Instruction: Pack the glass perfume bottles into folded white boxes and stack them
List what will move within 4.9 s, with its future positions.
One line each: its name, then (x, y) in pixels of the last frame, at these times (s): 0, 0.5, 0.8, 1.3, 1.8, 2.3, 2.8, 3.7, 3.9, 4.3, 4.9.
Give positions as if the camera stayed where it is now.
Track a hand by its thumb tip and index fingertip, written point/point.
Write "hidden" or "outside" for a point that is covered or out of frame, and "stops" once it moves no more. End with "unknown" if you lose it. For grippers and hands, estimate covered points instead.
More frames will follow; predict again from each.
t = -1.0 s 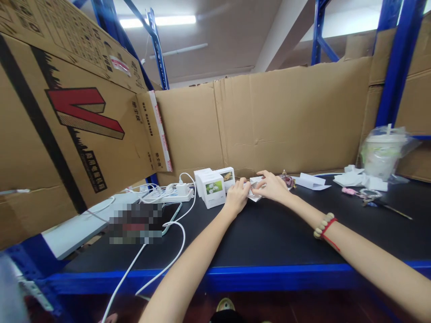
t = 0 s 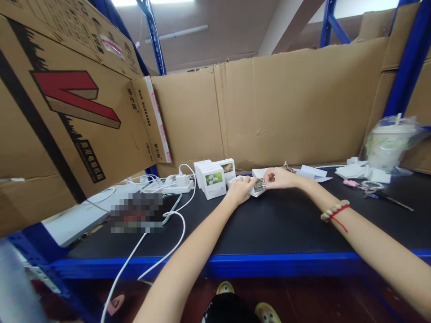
round green glass perfume bottle: (259, 186) (257, 186) (260, 180) (263, 180) (265, 181) (279, 187) (289, 184) (289, 178) stops
small shiny perfume cap: hidden hidden hidden (270, 171) (276, 172) (282, 173) (288, 168) stops
left hand: (247, 189)/(254, 181) (247, 189)/(252, 182) (248, 187)/(252, 175) (251, 188)/(252, 180) (254, 192)/(256, 184) (254, 194)/(255, 187) stops
right hand: (264, 187)/(267, 187) (263, 189)/(251, 183) (264, 173)/(257, 175) (259, 165)/(267, 170) (264, 168)/(264, 171) (278, 169)/(279, 175) (280, 173)/(282, 176) (284, 169)/(286, 166) (283, 172)/(287, 168) (283, 170)/(286, 169) (284, 168)/(284, 169)

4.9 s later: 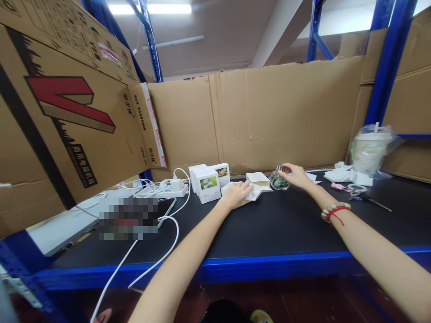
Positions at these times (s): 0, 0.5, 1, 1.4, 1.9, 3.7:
small shiny perfume cap: (279, 169) (280, 167) (283, 165) (286, 162) (296, 172) hidden
right hand: (276, 172)/(276, 173) (276, 172)/(276, 170) (276, 169)/(278, 167) (278, 166)/(282, 164) (290, 174)/(291, 172) (286, 191)/(289, 189)

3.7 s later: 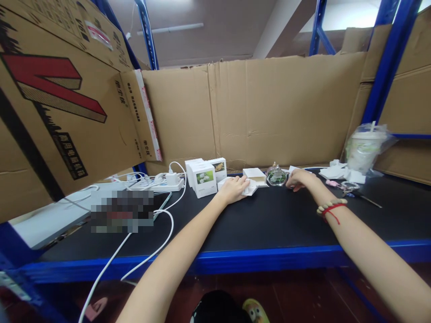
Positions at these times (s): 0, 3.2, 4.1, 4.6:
white perfume box with dark green picture: (244, 187) (245, 186) (244, 185) (241, 179)
left hand: (246, 195)/(247, 184) (246, 194)/(245, 184) (246, 188)/(239, 179) (240, 185)/(236, 177)
right hand: (281, 187)/(285, 185) (287, 168)/(286, 166) (254, 188)/(246, 186) (254, 176)/(248, 181)

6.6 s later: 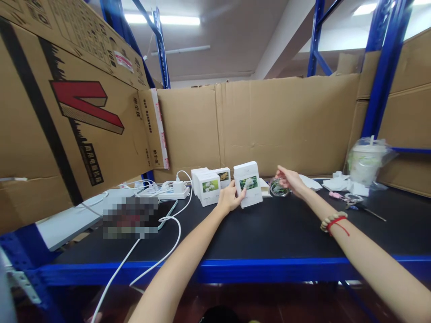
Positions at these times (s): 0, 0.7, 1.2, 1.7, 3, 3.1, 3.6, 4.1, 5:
white perfume box with dark green picture: (248, 185) (246, 179) (238, 175) (239, 176) (256, 174) (258, 178) (258, 179) stops
left hand: (244, 189)/(242, 193) (241, 183)/(243, 185) (235, 178)/(240, 185) (234, 178)/(241, 191) (243, 186)/(243, 194) (246, 191)/(245, 194) (249, 194)/(247, 194) (249, 194)/(247, 195) (240, 188)/(241, 185)
right hand: (275, 167)/(275, 174) (254, 205)/(247, 197) (253, 191)/(248, 185) (254, 194)/(247, 186) (269, 183)/(264, 176) (269, 183)/(264, 176) (267, 188)/(261, 177) (267, 188)/(265, 177) (265, 182)/(258, 185)

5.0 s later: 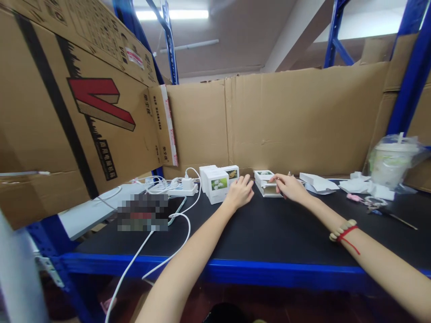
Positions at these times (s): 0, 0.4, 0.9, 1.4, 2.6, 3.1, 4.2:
white perfume box with light green picture: (218, 188) (217, 187) (216, 186) (217, 185) (249, 186) (247, 187) (251, 198)
left hand: (249, 188)/(250, 185) (230, 186)/(230, 172) (222, 179)/(222, 174) (226, 183)/(223, 174) (252, 191)/(251, 181) (250, 192)/(244, 182) (254, 205)/(252, 194)
right hand: (276, 182)/(269, 186) (272, 186)/(265, 191) (270, 189)/(264, 195) (270, 189)/(264, 196) (256, 192)/(251, 187) (256, 194)/(248, 187) (252, 207)/(254, 198)

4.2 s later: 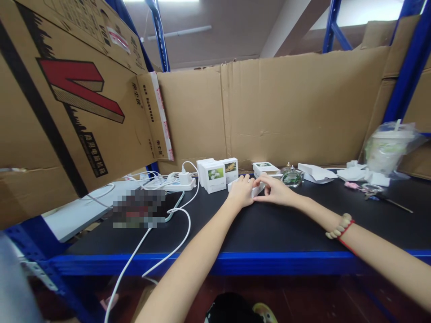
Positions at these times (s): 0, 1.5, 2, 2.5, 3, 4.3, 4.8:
right hand: (253, 198)/(254, 189) (259, 189)/(260, 193) (264, 189)/(260, 189) (262, 193)/(257, 193) (260, 191)/(262, 195) (259, 195)/(276, 194) (270, 194)/(284, 198)

